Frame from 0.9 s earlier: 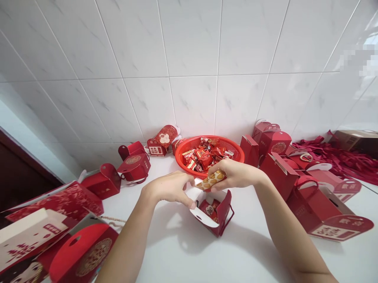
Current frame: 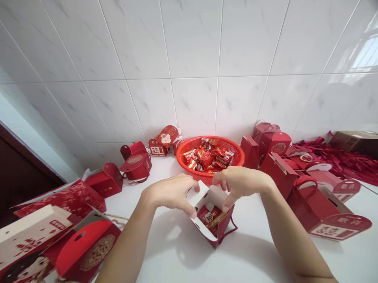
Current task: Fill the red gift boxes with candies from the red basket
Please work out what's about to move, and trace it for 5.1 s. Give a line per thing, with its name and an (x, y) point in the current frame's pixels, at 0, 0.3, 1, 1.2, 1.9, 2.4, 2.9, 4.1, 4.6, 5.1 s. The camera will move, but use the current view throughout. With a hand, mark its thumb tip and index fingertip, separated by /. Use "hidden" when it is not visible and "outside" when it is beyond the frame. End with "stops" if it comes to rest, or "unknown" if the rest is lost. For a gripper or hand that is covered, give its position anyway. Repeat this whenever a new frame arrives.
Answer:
red gift box with red cord handles: (212, 217) (212, 219) (210, 218) (210, 220) (204, 213) (196, 207) (197, 202) (321, 116) (296, 122) (282, 126)
left hand: (196, 218)/(197, 194) (206, 218)/(195, 199) (207, 218)/(205, 210) (210, 219)/(206, 201) (203, 208)/(199, 196) (195, 201)/(192, 188) (201, 181)/(206, 175) (241, 213)/(248, 214) (240, 230)/(249, 234) unknown
right hand: (223, 215)/(219, 191) (225, 222)/(212, 196) (216, 204)/(209, 181) (220, 218)/(219, 204) (224, 212)/(225, 206) (218, 210)/(215, 203) (208, 177)/(210, 176) (321, 83)/(324, 85) unknown

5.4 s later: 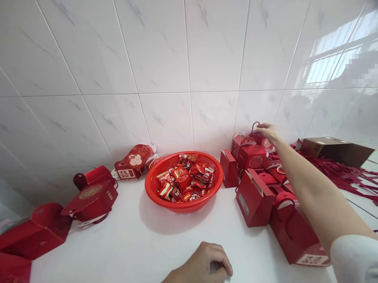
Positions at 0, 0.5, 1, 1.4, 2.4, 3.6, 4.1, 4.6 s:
red floral gift bag: (13, 269) (13, 269) (13, 269) (13, 269) (13, 269) hidden hidden (112, 214)
red hexagonal gift box: (92, 201) (92, 201) (92, 201) (92, 201) (92, 201) (92, 201) (108, 192) (124, 183)
right hand: (254, 132)/(255, 129) (254, 138)/(263, 133) unknown

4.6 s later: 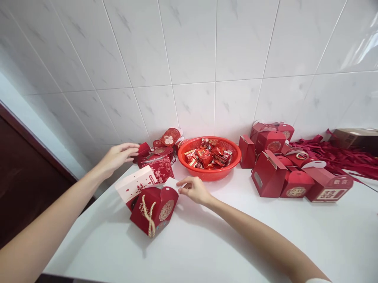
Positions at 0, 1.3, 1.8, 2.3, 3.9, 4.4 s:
red gift box with gold rope handles: (155, 209) (211, 205) (208, 205) (207, 210) (213, 201) (213, 200)
left hand: (142, 143)/(140, 149) (213, 186)/(208, 190) (203, 203)/(203, 199) (201, 219)/(202, 202) (212, 204)/(217, 188) (203, 164)/(201, 173)
right hand: (178, 191)/(174, 189) (234, 209)/(220, 183) (230, 212)/(217, 185) (229, 209)/(215, 186) unknown

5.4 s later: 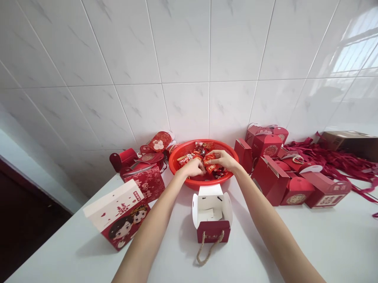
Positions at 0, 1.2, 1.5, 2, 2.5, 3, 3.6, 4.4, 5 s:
handful of wrapped candies: (211, 161) (215, 159) (215, 159) (224, 151) (223, 152) (218, 150) (221, 149) (221, 149) (222, 146)
left hand: (202, 175)/(205, 176) (202, 163)/(207, 165) (203, 165)/(208, 168) (200, 164)/(207, 164) (208, 169)/(215, 170) (207, 154)/(212, 151) (209, 173)/(206, 173) (212, 178)/(218, 177) (207, 168)/(213, 168)
right hand: (206, 163)/(207, 157) (211, 151)/(214, 152) (209, 155)/(210, 154) (223, 142)/(225, 145) (219, 143)/(222, 145) (217, 146)/(219, 146) (221, 144)/(224, 145) (223, 143)/(225, 144) (223, 140)/(223, 143)

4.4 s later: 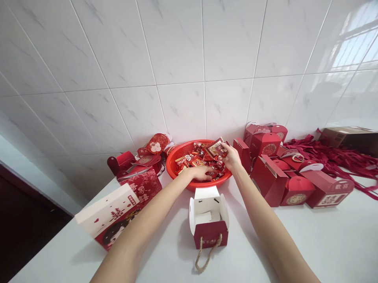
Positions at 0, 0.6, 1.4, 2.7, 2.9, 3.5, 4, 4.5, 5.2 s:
red gift box with gold rope handles: (209, 221) (209, 221) (209, 221) (208, 228) (208, 228) (208, 229) (208, 228) (203, 226) (203, 226)
handful of wrapped candies: (217, 149) (218, 147) (197, 178) (204, 229) (204, 229) hidden hidden hidden hidden
left hand: (209, 180)/(216, 178) (205, 169)/(210, 169) (195, 184)/(201, 171) (189, 235)/(190, 224) (187, 231)/(183, 222) (200, 242)/(197, 227) (205, 231)/(205, 214) (202, 230)/(194, 211) (202, 229)/(196, 207)
right hand: (219, 143)/(221, 144) (219, 140)/(220, 143) (199, 181)/(204, 185) (220, 219)/(212, 195) (222, 219)/(214, 195) (216, 216)/(216, 199) (218, 218)/(218, 211) (230, 238)/(222, 229) (207, 198)/(214, 204)

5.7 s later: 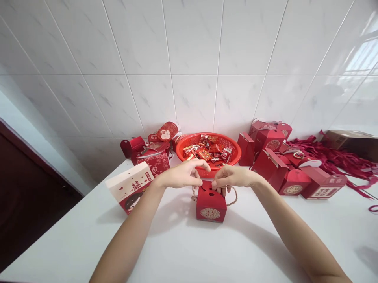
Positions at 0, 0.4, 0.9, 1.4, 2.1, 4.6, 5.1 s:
red gift box with gold rope handles: (211, 203) (213, 203) (217, 196) (220, 193) (218, 192) (293, 136) (294, 139)
left hand: (203, 184)/(210, 174) (206, 175)/(209, 164) (220, 181)/(226, 168) (221, 187)/(217, 170) (219, 188)/(216, 182) unknown
right hand: (212, 188)/(217, 192) (214, 203)/(216, 191) (213, 175)/(218, 171) (219, 171)/(221, 163) (218, 171)/(221, 165) (284, 122)/(284, 122) (292, 124)/(290, 126)

